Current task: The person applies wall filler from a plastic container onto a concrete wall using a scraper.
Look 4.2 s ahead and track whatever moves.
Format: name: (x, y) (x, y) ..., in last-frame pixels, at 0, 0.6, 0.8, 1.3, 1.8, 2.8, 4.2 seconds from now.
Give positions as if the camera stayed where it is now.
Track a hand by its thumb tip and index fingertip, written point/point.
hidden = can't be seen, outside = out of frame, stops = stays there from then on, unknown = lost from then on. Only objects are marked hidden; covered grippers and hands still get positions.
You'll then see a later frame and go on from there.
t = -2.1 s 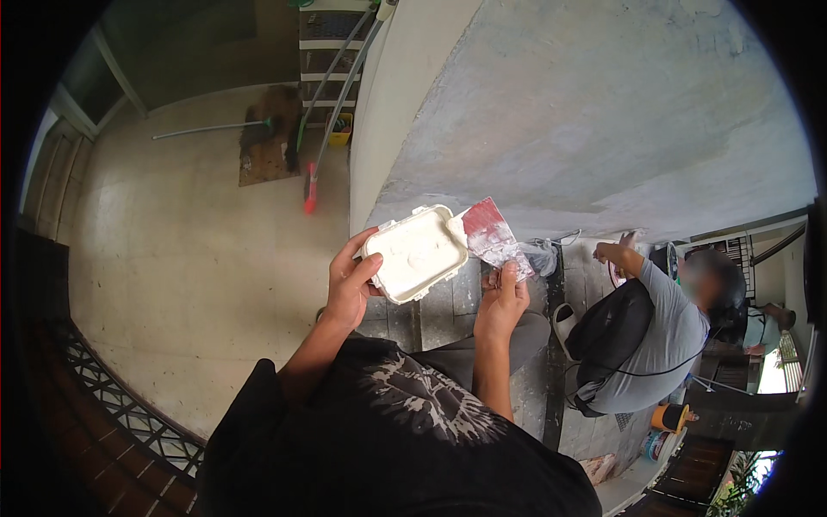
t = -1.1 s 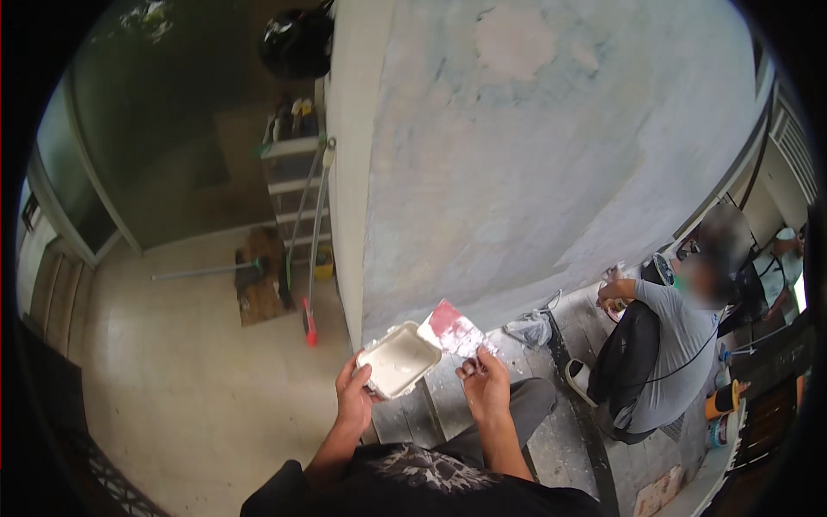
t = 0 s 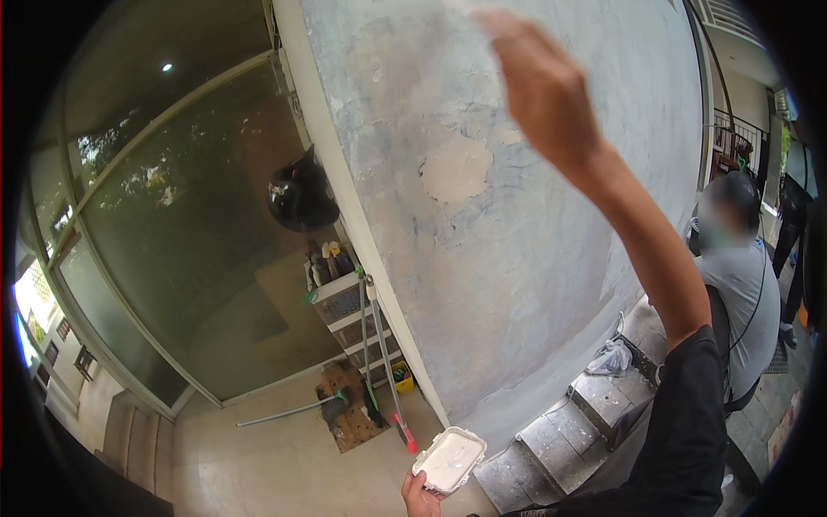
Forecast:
white plastic container of wall filler: (448, 460) (444, 458) (446, 465) (444, 470) (434, 469) (427, 471) (423, 472)
red flat scraper: (468, 10) outside (430, 44) (435, 106) (447, 19) (457, 82) (422, 165)
left hand: (420, 471)/(430, 456) (414, 467)/(423, 447) (414, 471)/(428, 454) (418, 480)/(428, 456) (402, 484)/(407, 466) (398, 482)/(404, 464) (393, 487)/(396, 469)
right hand: (490, 47)/(480, 22) (510, 19)/outside (462, 72)/(434, 68) (454, 145)/(435, 122) (481, 40)/(461, 29) (505, 110)/(469, 87) (444, 192)/(428, 173)

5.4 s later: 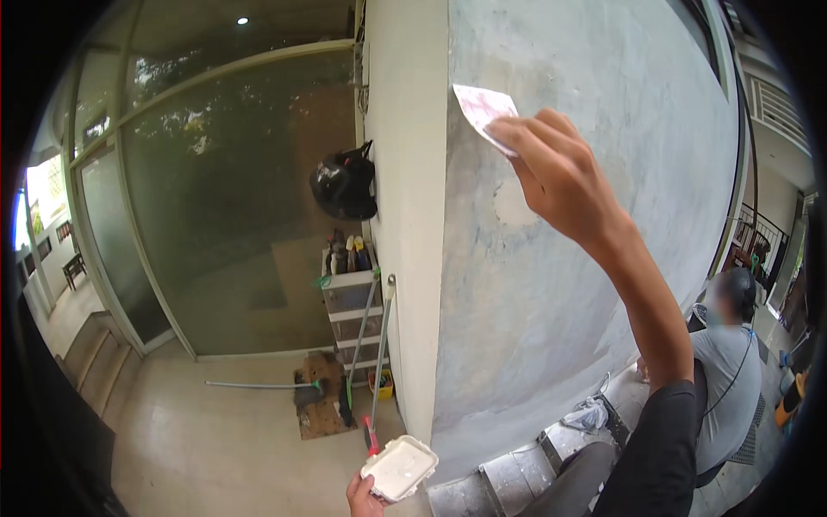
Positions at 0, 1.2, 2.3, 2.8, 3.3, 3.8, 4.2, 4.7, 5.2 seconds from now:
red flat scraper: (488, 116) (525, 56) (509, 109) (470, 158) (462, 239) (487, 99) (504, 139) (482, 172) (478, 229)
right hand: (511, 143)/(494, 134) (546, 81)/(532, 66) (538, 148)/(524, 131) (491, 170)/(474, 168) (483, 257)/(460, 244) (502, 130)/(490, 118) (513, 180)/(501, 169) (499, 212)/(482, 193) (501, 255)/(488, 237)

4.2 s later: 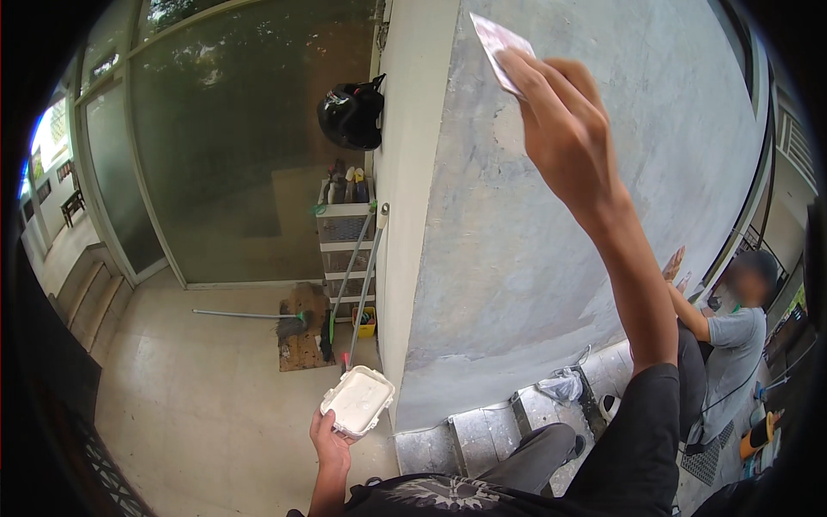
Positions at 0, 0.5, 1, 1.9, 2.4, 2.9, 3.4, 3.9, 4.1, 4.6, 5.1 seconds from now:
white plastic container of wall filler: (358, 401) (356, 403) (361, 407) (365, 406) (351, 409) (353, 404) (340, 396) (346, 395) (348, 398) (349, 395) (345, 401)
red flat scraper: (503, 53) (476, 83) (466, 140) (488, 34) (473, 89) (467, 223) (499, 57) (581, 38) (491, 132) (552, 31) (579, 15)
left hand: (329, 413)/(329, 398) (328, 413)/(328, 398) (330, 417)/(332, 401) (334, 415)/(336, 400) (322, 419)/(324, 405) (322, 416)/(325, 400) (309, 410)/(316, 394) (316, 407)/(322, 390) (314, 408)/(321, 393) (318, 405)/(325, 390) (312, 409)/(320, 393)
right hand: (508, 95)/(495, 81) (490, 127)/(474, 102) (487, 171)/(474, 147) (494, 61)/(480, 39) (498, 127)/(484, 103) (490, 230)/(469, 218) (503, 87)/(494, 71) (582, 74)/(573, 53) (499, 154)/(489, 136) (549, 63)/(542, 46) (586, 32)/(570, 9)

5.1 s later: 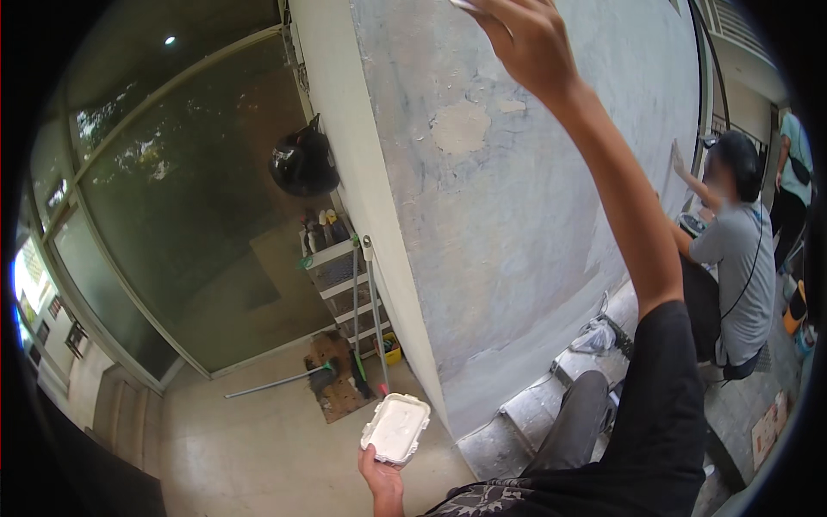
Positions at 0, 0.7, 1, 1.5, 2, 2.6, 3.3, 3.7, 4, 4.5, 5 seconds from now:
white plastic container of wall filler: (395, 429) (382, 427) (396, 433) (382, 437) (416, 423) (475, 460) (487, 471) (462, 459) (435, 436) (443, 417) (447, 411)
red flat scraper: (465, 5) (459, 9) (503, 159) (463, 53) (512, 112) (461, 125) (500, 25) (382, 10) (472, 16) (469, 7) outside
left hand: (369, 447)/(370, 430) (356, 443)/(362, 426) (364, 447)/(370, 429) (351, 454)/(356, 435) (386, 441)/(385, 421) (450, 500)/(433, 473) (462, 513)/(441, 488) (440, 504)/(422, 477) (412, 479)/(397, 454) (416, 456)/(404, 432) (419, 448)/(409, 426)
right hand: (478, 18)/(454, 4) (499, 48)/(475, 29) (531, 183)/(511, 170) (492, 61)/(468, 48) (548, 128)/(526, 114) (484, 148)/(464, 124) (523, 25)/(512, 38) (400, 4)/(405, 26) (485, 13)/(490, 25) (483, 29)/(473, 15) (508, 8)/outside

